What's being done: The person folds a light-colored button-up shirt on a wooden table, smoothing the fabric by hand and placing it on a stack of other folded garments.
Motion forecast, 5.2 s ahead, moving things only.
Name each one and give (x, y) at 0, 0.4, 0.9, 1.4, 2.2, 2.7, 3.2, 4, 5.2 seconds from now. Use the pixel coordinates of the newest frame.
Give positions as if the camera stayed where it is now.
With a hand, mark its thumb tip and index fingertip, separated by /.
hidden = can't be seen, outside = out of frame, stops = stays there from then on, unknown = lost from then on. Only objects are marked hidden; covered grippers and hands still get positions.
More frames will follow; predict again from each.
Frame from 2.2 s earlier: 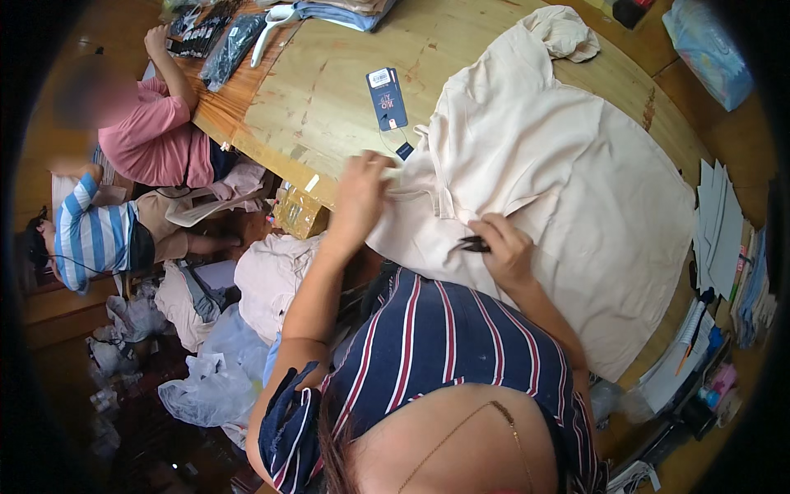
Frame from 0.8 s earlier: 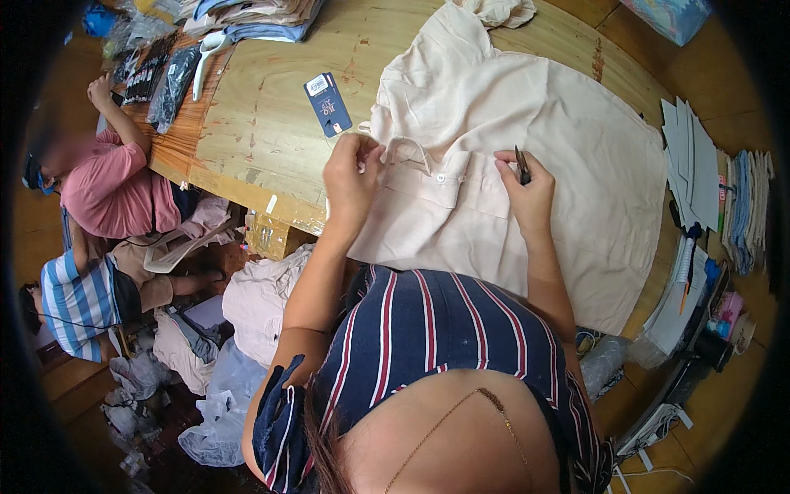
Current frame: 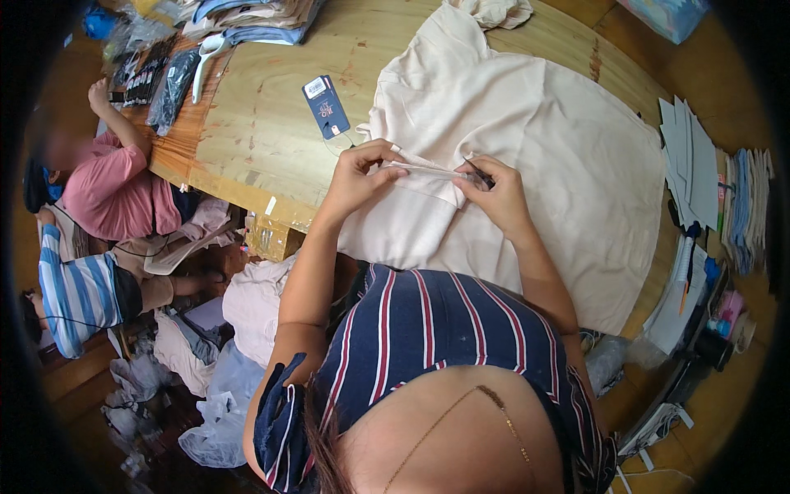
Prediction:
pale pink button-up shirt: (512, 161) (510, 160) (508, 160) (500, 174) (499, 176) (525, 193) (513, 190) (532, 248) (523, 263)
black thread snips: (480, 174) (479, 177) (474, 177) hidden hidden (651, 302) stops
left hand: (402, 177)/(401, 166) (385, 168)/(379, 161) (381, 161)/(380, 147) (358, 159)/(356, 146) (348, 159)/(342, 146) (349, 153)/(346, 145) (359, 171)/(362, 165) (368, 348)/(322, 330) (323, 408)/(270, 384)
right hand: (459, 182)/(463, 172) (453, 183)/(458, 174) (456, 175)/(461, 165) (666, 286)/(674, 289) (645, 243)/(650, 247) (645, 221)/(647, 230) (659, 212)/(660, 219) (687, 271)/(690, 277) (718, 287)/(709, 296)

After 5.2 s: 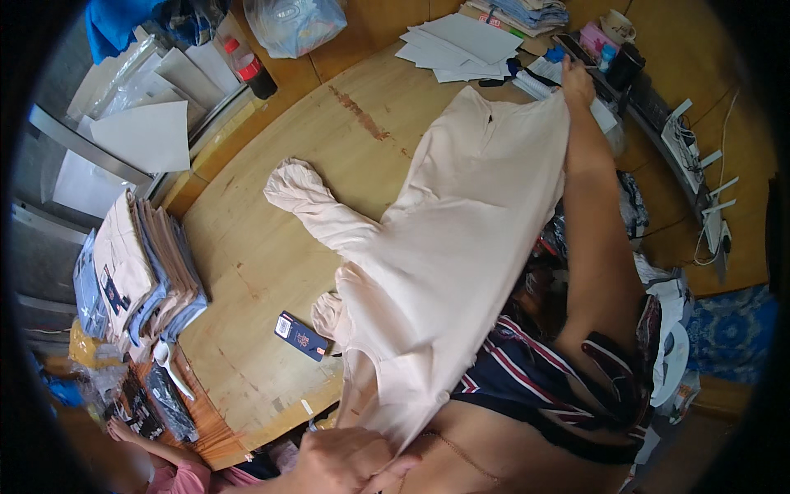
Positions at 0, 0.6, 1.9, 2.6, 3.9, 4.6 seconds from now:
pale pink button-up shirt: (438, 253) (435, 255) (427, 249) (431, 247) (440, 240) (408, 227)
left hand: (419, 453)/(373, 470) (396, 454)/(366, 470) (391, 329)/(381, 327) (376, 307)/(371, 301) (339, 311)/(334, 307) (240, 262)/(265, 250)
right hand: (563, 56)/(571, 67) (555, 38)/(564, 49) (403, 291)/(394, 289) (431, 270)/(417, 259) (451, 250)/(438, 245) (487, 102)/(490, 95)

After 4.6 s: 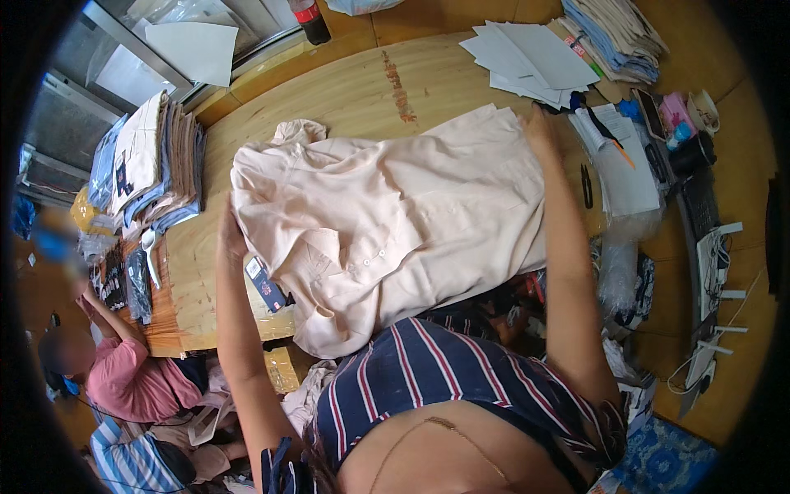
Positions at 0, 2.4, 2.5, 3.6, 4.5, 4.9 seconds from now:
pale pink button-up shirt: (389, 216) hidden (201, 58) (368, 210) (376, 206) (368, 207)

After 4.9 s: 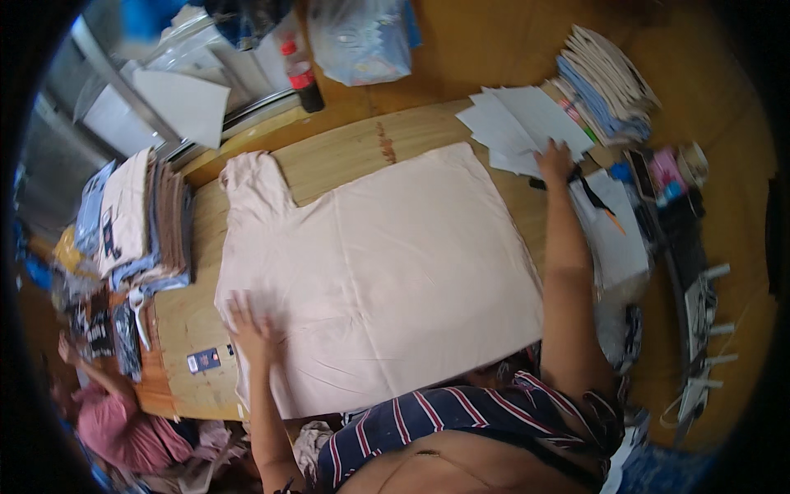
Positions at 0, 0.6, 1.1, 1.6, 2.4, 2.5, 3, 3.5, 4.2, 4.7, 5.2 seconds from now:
pale pink button-up shirt: (370, 278) (370, 278) (370, 278) (370, 278) (379, 279) (381, 272) (365, 299) (375, 323) (346, 324) (367, 332) (377, 325)
cardboard insert sheet: (525, 123) (472, 125) (293, 341) (273, 357) (282, 345) stops
left hand: (265, 316)/(246, 293) (301, 381)/(280, 364) (253, 398)/(241, 388) (283, 389)/(268, 379) (231, 280)/(223, 268) (233, 244)/(221, 237) (209, 300)/(213, 294) (277, 400)/(264, 381) (281, 397)/(265, 379) (268, 392)/(256, 363) (254, 326)/(245, 310)
right hand: (537, 153)/(552, 138) (561, 133)/(555, 114) (332, 262)/(330, 253) (332, 275)/(330, 267) (471, 150)/(477, 137) (466, 153)/(473, 137) (556, 196)/(558, 186) (555, 296)/(545, 279) (260, 201)/(249, 197) (312, 485)/(283, 473) (449, 264)/(452, 245)

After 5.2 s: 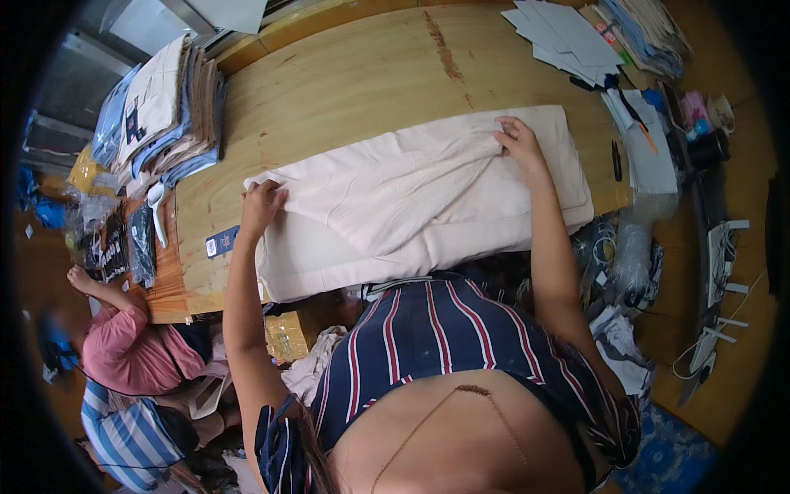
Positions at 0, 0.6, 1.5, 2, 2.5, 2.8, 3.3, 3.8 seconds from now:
pale pink button-up shirt: (413, 204) (408, 180) (416, 182) (422, 183) (449, 222) (442, 195) (432, 194) (413, 205)
left hand: (285, 197)/(277, 182) (296, 176)/(278, 154) (337, 302)/(328, 293) (336, 336)/(333, 329) (204, 314)/(221, 295) (267, 179)/(271, 181) (446, 224)/(450, 189) (309, 268)/(297, 253)
right hand: (495, 136)/(497, 120) (507, 98)/(513, 79) (573, 191)/(576, 186) (597, 207)/(599, 206) (643, 183)/(638, 169) (582, 148)/(583, 132) (552, 152)/(563, 132) (317, 150)/(322, 138)

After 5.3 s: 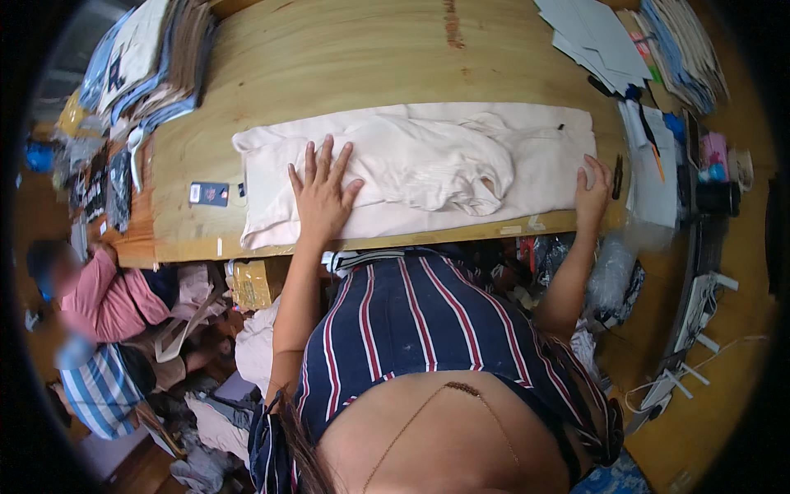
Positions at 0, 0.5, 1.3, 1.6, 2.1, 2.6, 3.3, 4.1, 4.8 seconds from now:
pale pink button-up shirt: (413, 173) (392, 168) (341, 168) (340, 164) (351, 163) (345, 161) (355, 170) (346, 184) (352, 173)
left hand: (351, 180)/(340, 146) (429, 177)/(433, 135) (448, 205)/(460, 177) (452, 103)/(449, 86) (471, 105)/(464, 91) (462, 218)/(467, 184) (308, 216)/(299, 202) (312, 145)/(287, 135) (431, 124)/(423, 92)
right hand: (580, 171)/(588, 157) (541, 189)/(562, 193) (500, 132)/(491, 124) (475, 127)/(476, 119) (493, 161)/(495, 159) (440, 141)/(418, 128) (340, 80)/(340, 73) (432, 107)/(437, 103) (447, 198)/(452, 197)

